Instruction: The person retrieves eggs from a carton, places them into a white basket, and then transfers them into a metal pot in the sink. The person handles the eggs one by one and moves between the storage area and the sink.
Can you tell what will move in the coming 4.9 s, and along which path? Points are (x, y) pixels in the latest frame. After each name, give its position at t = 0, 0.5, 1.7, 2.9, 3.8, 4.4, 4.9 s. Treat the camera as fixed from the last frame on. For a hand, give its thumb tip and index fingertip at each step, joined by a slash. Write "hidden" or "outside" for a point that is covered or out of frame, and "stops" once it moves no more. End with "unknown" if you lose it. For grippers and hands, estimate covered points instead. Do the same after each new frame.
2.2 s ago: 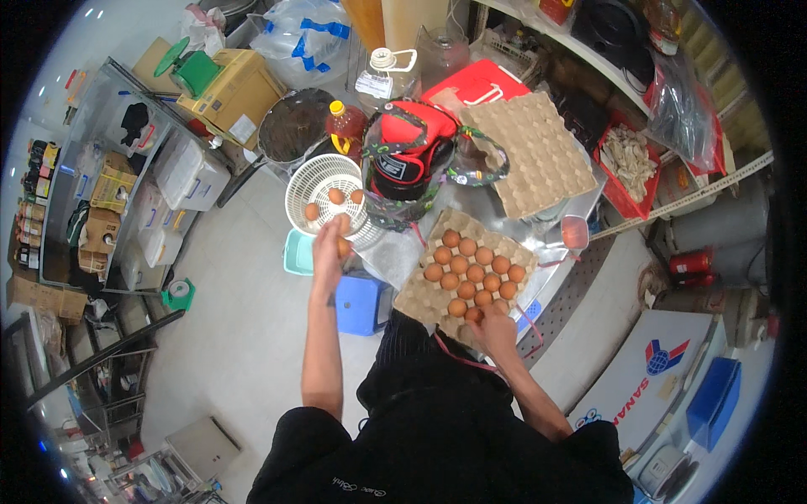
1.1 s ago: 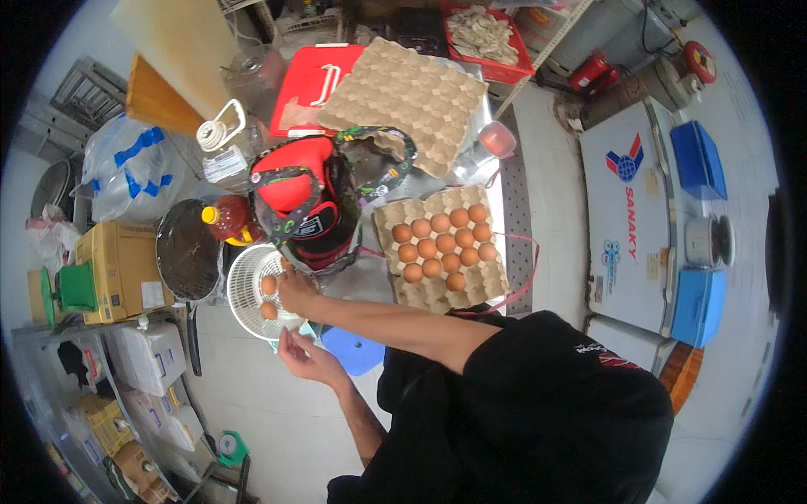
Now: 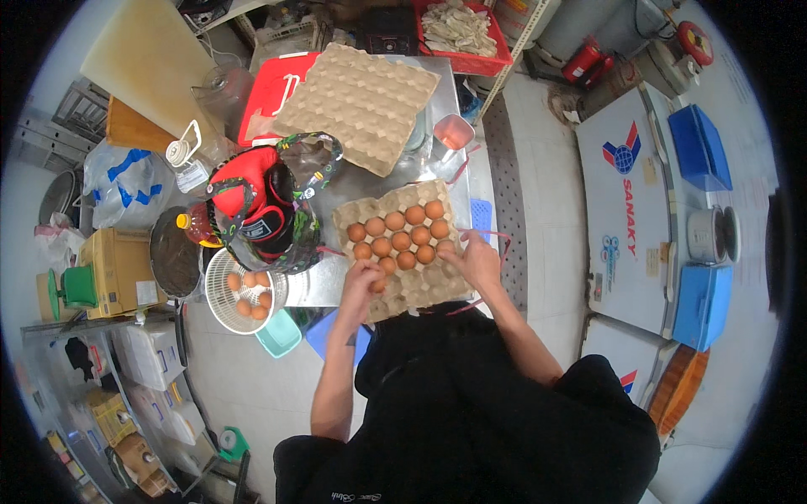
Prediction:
brown egg: (446, 248) (444, 248) (381, 263) (262, 273) hidden hidden hidden
brown egg: (406, 260) (406, 260) (406, 260) (406, 260) (406, 260) (405, 259) (426, 257)
brown egg: (425, 253) (425, 253) (425, 253) (425, 253) (426, 254) (433, 261) (440, 266)
left hand: (386, 275)/(377, 264) (389, 277)/(385, 260) (381, 289)/(357, 268) (257, 280)/(246, 274) (372, 256)/(359, 244) (370, 250)/(358, 243) (356, 243)/(349, 231)
right hand: (446, 252)/(463, 244) (440, 251)/(457, 253) (389, 260)/(386, 265) (250, 281)/(250, 274) (423, 259)/(439, 244) (395, 267)/(416, 262) (434, 252)/(425, 256)

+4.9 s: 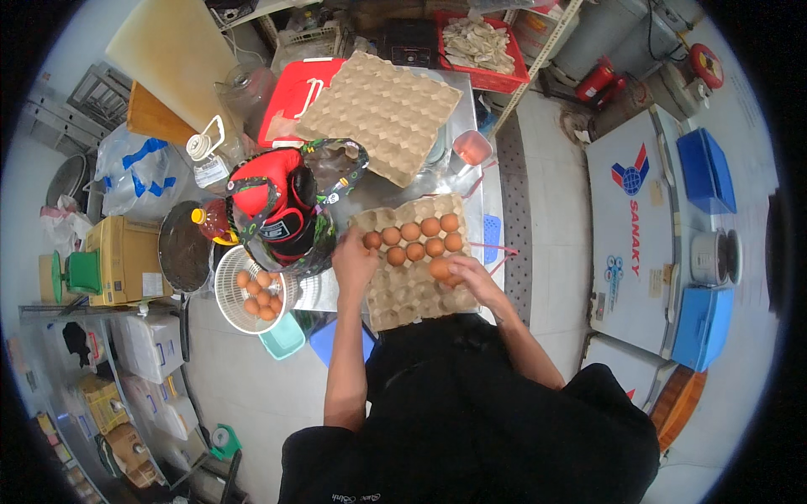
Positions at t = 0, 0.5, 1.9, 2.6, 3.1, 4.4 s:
brown egg: (415, 251) (415, 251) (415, 251) (415, 251) (415, 250) (245, 279)
brown egg: (435, 247) (435, 247) (435, 247) (435, 247) (434, 247) (262, 269)
brown egg: (454, 242) (454, 242) (454, 242) (468, 251) hidden hidden
left hand: (370, 251)/(364, 238) (379, 258)/(369, 248) (362, 292)/(360, 276) (411, 261)/(403, 250) (417, 258)/(410, 241) (258, 280)/(249, 282)
right hand: (447, 264)/(438, 267) (433, 272)/(421, 269) (410, 274)/(418, 261) (459, 250)/(463, 235) (439, 256)/(439, 237) (266, 302)/(259, 280)

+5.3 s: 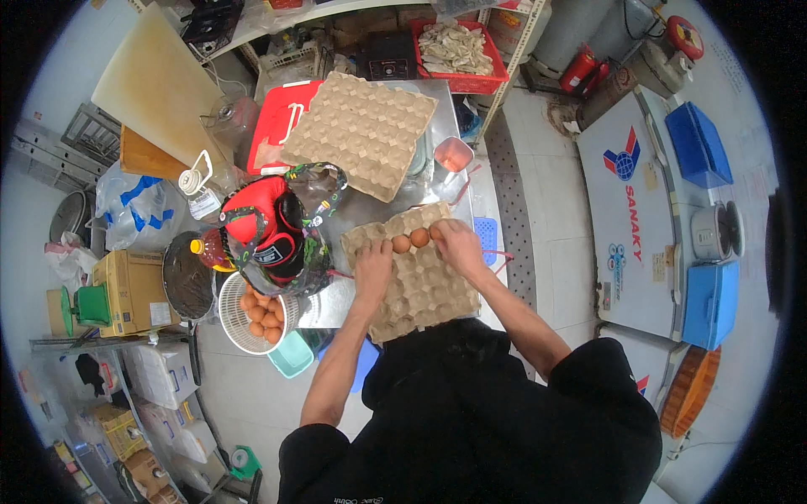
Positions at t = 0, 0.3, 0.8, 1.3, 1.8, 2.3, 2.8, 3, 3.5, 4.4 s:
cardboard egg tray: (411, 271) (411, 271) (411, 271) (411, 271) (411, 271) (412, 268) (485, 186) (435, 107) (367, 120) (367, 126)
brown egg: (401, 243) (401, 243) (398, 248) (252, 318) hidden hidden hidden hidden hidden hidden
left hand: (389, 260)/(387, 241) (401, 254)/(394, 244) (401, 252)/(392, 242) (258, 316)/(249, 323) (267, 327)/(252, 324) (388, 313)/(365, 303) (406, 321)/(388, 291) (394, 314)/(386, 297) (370, 335)/(361, 322) (381, 328)/(377, 318)
right hand: (439, 239)/(437, 224) (439, 226)/(436, 223) (426, 240)/(428, 232) (268, 315)/(262, 305) (316, 325)/(309, 314) (455, 276)/(478, 260) (550, 221)/(552, 209) (473, 137)/(484, 134) (386, 149)/(411, 141) (466, 299)/(470, 283)

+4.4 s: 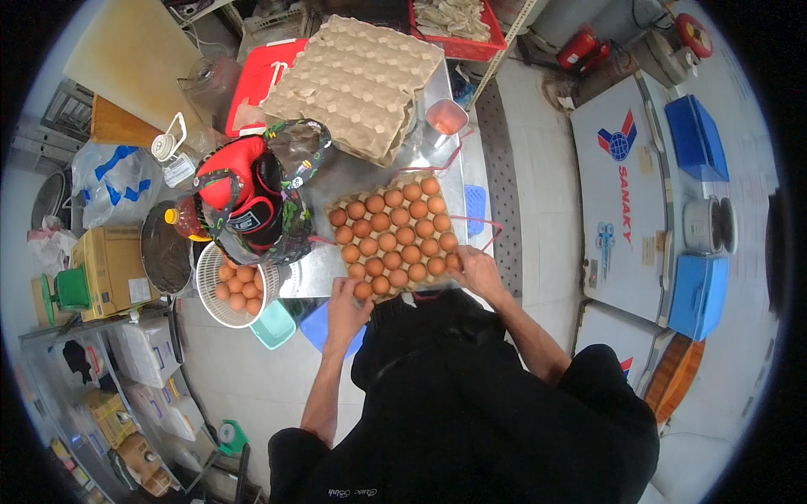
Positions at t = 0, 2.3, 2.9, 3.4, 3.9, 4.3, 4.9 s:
brown egg: (417, 272) (417, 272) (420, 268) (433, 260) hidden hidden hidden
brown egg: (357, 271) (357, 271) (357, 271) (354, 272) (352, 270) (231, 294) hidden
left hand: (365, 298)/(361, 287) (286, 305)/(275, 298) (403, 284)/(405, 272) (360, 281)/(350, 273) (362, 274)/(361, 261) (277, 285)/(259, 286) (258, 292)/(242, 282)
right hand: (454, 268)/(459, 252) (302, 305)/(292, 290) (420, 281)/(415, 267) (435, 266)/(431, 253) (450, 251)/(460, 232) (452, 239)/(469, 236) (454, 226)/(472, 232)

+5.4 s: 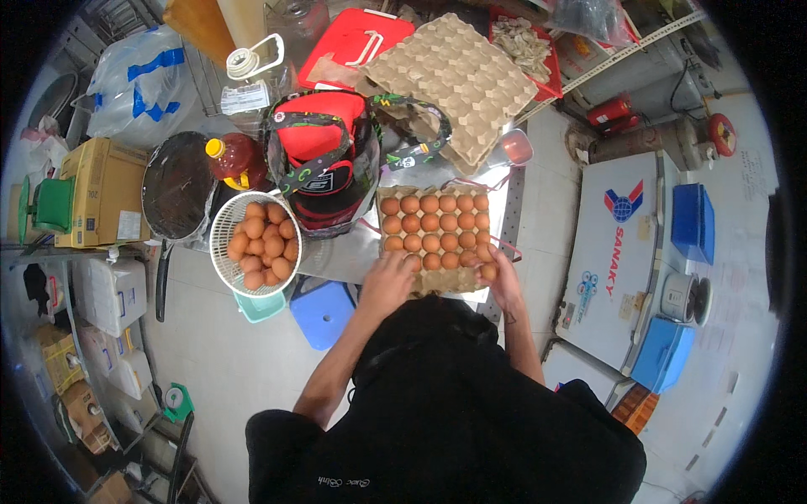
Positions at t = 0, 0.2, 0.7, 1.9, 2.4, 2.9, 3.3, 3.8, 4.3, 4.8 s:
brown egg: (393, 244) (393, 244) (394, 244) (237, 217) hidden hidden hidden hidden hidden hidden
brown egg: (469, 258) (469, 258) (469, 258) (468, 258) (453, 238) (466, 253) (296, 268) hidden hidden hidden
left hand: (406, 276)/(410, 258) (414, 274)/(422, 259) (393, 256)/(387, 243) (245, 216)/(231, 217) (290, 236)/(277, 228) (381, 274)/(380, 264) (279, 269)/(295, 255) (261, 264)/(232, 252) (269, 266)/(222, 248) (347, 279)/(347, 258)
right hand: (494, 248)/(477, 248) (503, 253)/(481, 249) (505, 240)/(491, 237) (462, 257)/(480, 256) (449, 243)/(463, 236) (466, 261)/(476, 250) (303, 281)/(306, 266) (238, 257)/(244, 244) (228, 253)/(230, 244) (439, 273)/(448, 252)

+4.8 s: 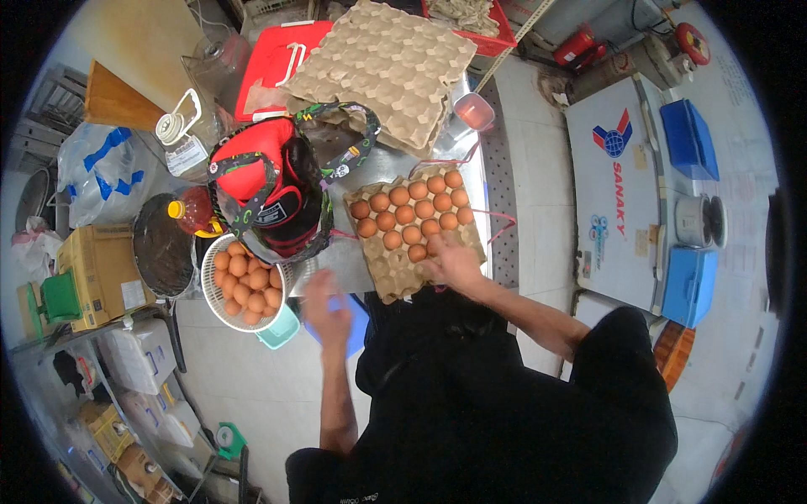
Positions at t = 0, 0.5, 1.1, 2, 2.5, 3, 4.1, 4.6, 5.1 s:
brown egg: (417, 252) (417, 252) (413, 249) (213, 284) hidden hidden hidden hidden hidden
brown egg: (435, 246) (433, 246) (373, 261) (269, 288) hidden hidden hidden hidden hidden
brown egg: (430, 228) (430, 228) (430, 228) (430, 228) (430, 228) (430, 228) (427, 228) (427, 227) (474, 219)
brown egg: (465, 215) (465, 215) (465, 215) (465, 215) (465, 215) (465, 215) hidden hidden (484, 235)
brown egg: (367, 227) (367, 227) (367, 227) (367, 227) (367, 227) (367, 227) (364, 223) (367, 226) (405, 208)
left hand: (336, 293)/(329, 274) (392, 252)/(396, 236) (420, 264)/(411, 247) (220, 273)/(215, 285) (244, 265)/(216, 253) (271, 279)/(251, 271) (363, 235)/(363, 219) (370, 230)/(361, 212) (421, 205)/(419, 198)
right hand: (428, 262)/(432, 239) (437, 261)/(437, 244) (457, 234)/(461, 217) (273, 294)/(274, 268) (260, 277)/(247, 256) (413, 258)/(412, 247) (418, 241)/(431, 220) (426, 232)/(436, 218) (479, 206)/(462, 210)

